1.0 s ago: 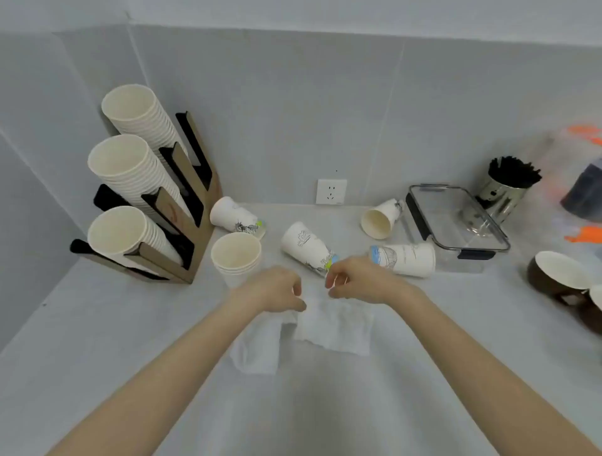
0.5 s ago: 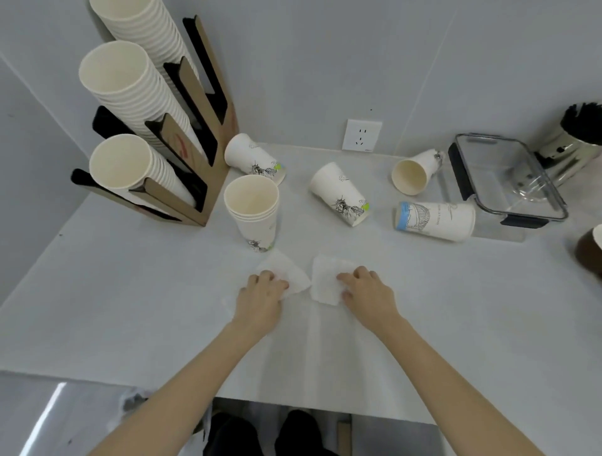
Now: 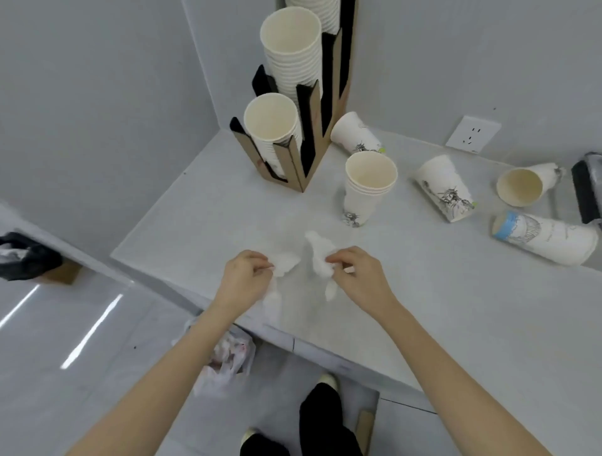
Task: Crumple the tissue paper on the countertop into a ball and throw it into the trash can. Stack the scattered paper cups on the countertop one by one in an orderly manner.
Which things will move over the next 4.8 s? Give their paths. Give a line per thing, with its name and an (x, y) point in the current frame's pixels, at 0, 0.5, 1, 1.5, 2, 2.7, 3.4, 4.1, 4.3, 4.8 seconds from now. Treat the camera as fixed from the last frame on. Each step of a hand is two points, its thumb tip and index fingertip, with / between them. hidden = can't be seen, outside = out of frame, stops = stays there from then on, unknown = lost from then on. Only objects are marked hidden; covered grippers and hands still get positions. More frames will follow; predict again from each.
white tissue paper: (277, 277) (173, 372) (202, 357) (200, 348) hidden hidden hidden hidden hidden hidden
white tissue paper: (323, 260) (209, 343) (222, 345) (213, 345) hidden hidden hidden hidden hidden hidden
short stack of white paper cups: (367, 187) (367, 187) (367, 187) (367, 187) (367, 187) (367, 187) (387, 176) (385, 167) (369, 155) (360, 145)
white paper cup with black and green print: (445, 188) (445, 188) (445, 188) (445, 188) (445, 188) (445, 188) (439, 168) hidden hidden hidden
left hand: (263, 268)/(271, 265) (155, 369)/(158, 366) (191, 358)/(197, 356) (201, 356)/(200, 346) (178, 305)/(181, 282) (380, 201)/(363, 143) (406, 188)/(383, 143) (407, 179)/(386, 136) (386, 169)/(369, 124) (378, 153)/(350, 112)
right hand: (336, 271)/(325, 260) (208, 351)/(207, 344) (228, 348)/(224, 354) (219, 344)/(214, 337) (188, 313)/(177, 303) (425, 170)/(419, 159) (428, 187)/(460, 165) (393, 182)/(419, 141) (405, 163)/(412, 127) (367, 152)/(378, 131)

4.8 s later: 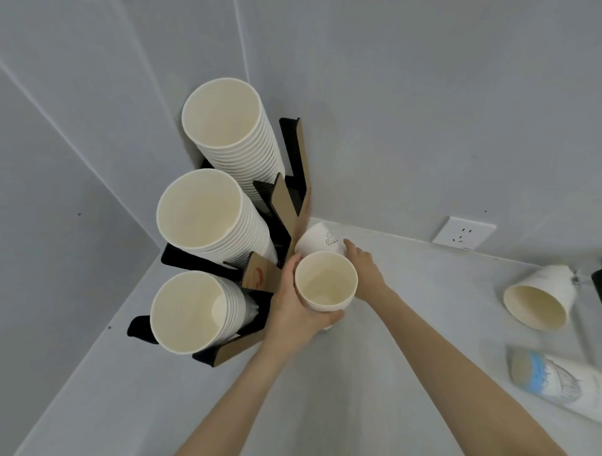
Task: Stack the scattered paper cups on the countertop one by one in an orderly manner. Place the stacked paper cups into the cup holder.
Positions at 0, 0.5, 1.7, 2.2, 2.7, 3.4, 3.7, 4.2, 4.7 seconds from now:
short stack of white paper cups: (325, 285) (325, 288) (482, 352) (501, 353) (491, 363) (501, 306) (506, 301) (498, 299) (491, 296)
white paper cup with black and green print: (321, 241) (381, 204) hidden hidden hidden hidden hidden hidden hidden
white paper cup with blue band: (562, 381) (562, 381) (577, 380) (560, 366) (555, 304) hidden hidden hidden hidden
white paper cup with dark print: (543, 297) (543, 297) (543, 297) (543, 297) (543, 297) (543, 297) (544, 287) outside hidden
left hand: (347, 315)/(305, 253) (345, 324)/(307, 261) (516, 407)/(478, 322) (534, 408)/(504, 327) (537, 410)/(490, 326) (530, 351)/(497, 281) (527, 343)/(509, 279) (523, 343)/(495, 276) (521, 340)/(482, 273)
right hand: (338, 274)/(348, 242) (354, 234)/(382, 206) (556, 360)/(547, 377) (583, 359)/(558, 364) (573, 354)/outside (558, 339)/(551, 276) (559, 323)/(528, 272) outside (538, 300)/(549, 256)

